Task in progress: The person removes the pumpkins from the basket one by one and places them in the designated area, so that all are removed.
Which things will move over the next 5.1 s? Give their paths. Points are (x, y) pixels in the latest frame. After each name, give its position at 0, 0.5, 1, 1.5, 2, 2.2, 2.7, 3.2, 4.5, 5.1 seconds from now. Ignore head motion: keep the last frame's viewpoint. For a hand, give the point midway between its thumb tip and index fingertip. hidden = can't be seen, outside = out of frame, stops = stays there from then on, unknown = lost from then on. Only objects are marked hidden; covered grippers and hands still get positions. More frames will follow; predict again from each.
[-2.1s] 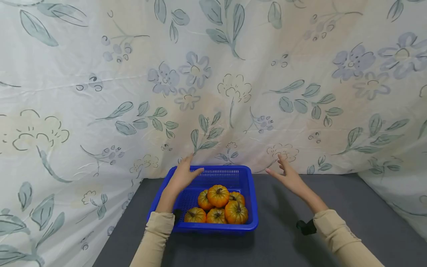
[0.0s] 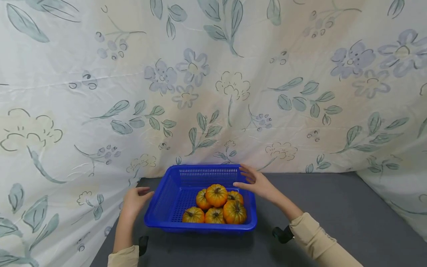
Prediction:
left hand: (151, 192) (149, 200) (151, 202) stops
right hand: (239, 174) (232, 177) (225, 173) (221, 171) (217, 178) (217, 179) (216, 184) (216, 190) (219, 193) (220, 193)

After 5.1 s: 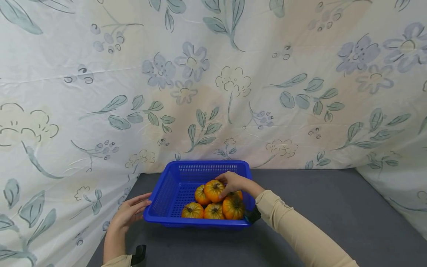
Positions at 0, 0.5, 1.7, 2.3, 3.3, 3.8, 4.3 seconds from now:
small orange pumpkin: (215, 191) (215, 191) (215, 191) (215, 191) (217, 180) (224, 173) (235, 168)
right hand: (218, 189) (218, 189) (218, 190) (219, 191) (221, 180) (228, 173) (239, 167)

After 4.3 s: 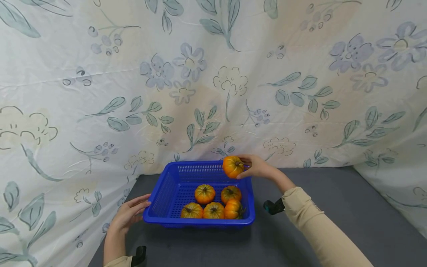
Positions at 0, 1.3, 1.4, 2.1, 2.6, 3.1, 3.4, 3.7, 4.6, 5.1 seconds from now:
small orange pumpkin: (233, 167) (261, 170) (262, 172) (268, 181) (270, 183) (271, 184) (270, 183) (268, 183) stops
right hand: (237, 166) (265, 172) (266, 174) (273, 183) (275, 186) (276, 186) (275, 185) (274, 184) (273, 183) (268, 173)

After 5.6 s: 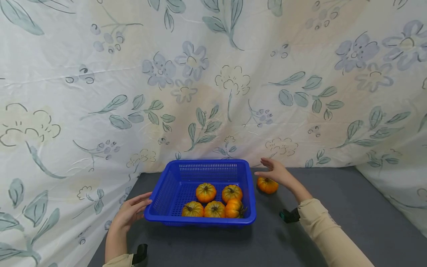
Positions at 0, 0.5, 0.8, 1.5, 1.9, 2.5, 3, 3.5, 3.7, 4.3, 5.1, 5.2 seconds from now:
right hand: (259, 166) (251, 163) (245, 162) (231, 160) (224, 162) (210, 171) (200, 182) (194, 196) (193, 199) (192, 206) stops

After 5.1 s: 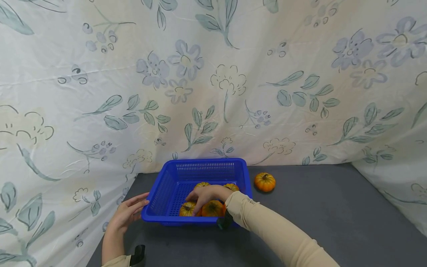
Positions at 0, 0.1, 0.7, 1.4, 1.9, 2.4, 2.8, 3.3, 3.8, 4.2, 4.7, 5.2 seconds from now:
small orange pumpkin: (189, 211) (189, 211) (189, 210) (187, 210) (186, 210) (187, 207) (188, 203) (192, 192) (202, 180) (217, 171) (235, 164) (254, 162)
right hand: (189, 208) (189, 208) (191, 209) (190, 209) (188, 209) (189, 206) (190, 201) (195, 190) (205, 178) (221, 169) (239, 163) (259, 160)

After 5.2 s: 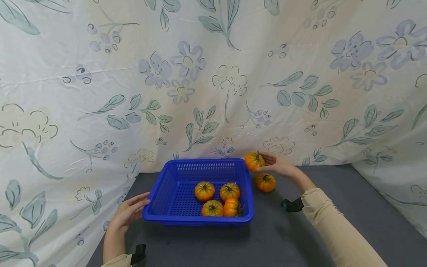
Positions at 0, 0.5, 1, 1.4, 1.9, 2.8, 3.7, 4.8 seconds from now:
small orange pumpkin: (255, 162) (270, 166) (281, 175) (284, 179) (285, 181) stops
right hand: (259, 161) (275, 165) (286, 173) (289, 178) (289, 179) (276, 160) (241, 151) (214, 164)

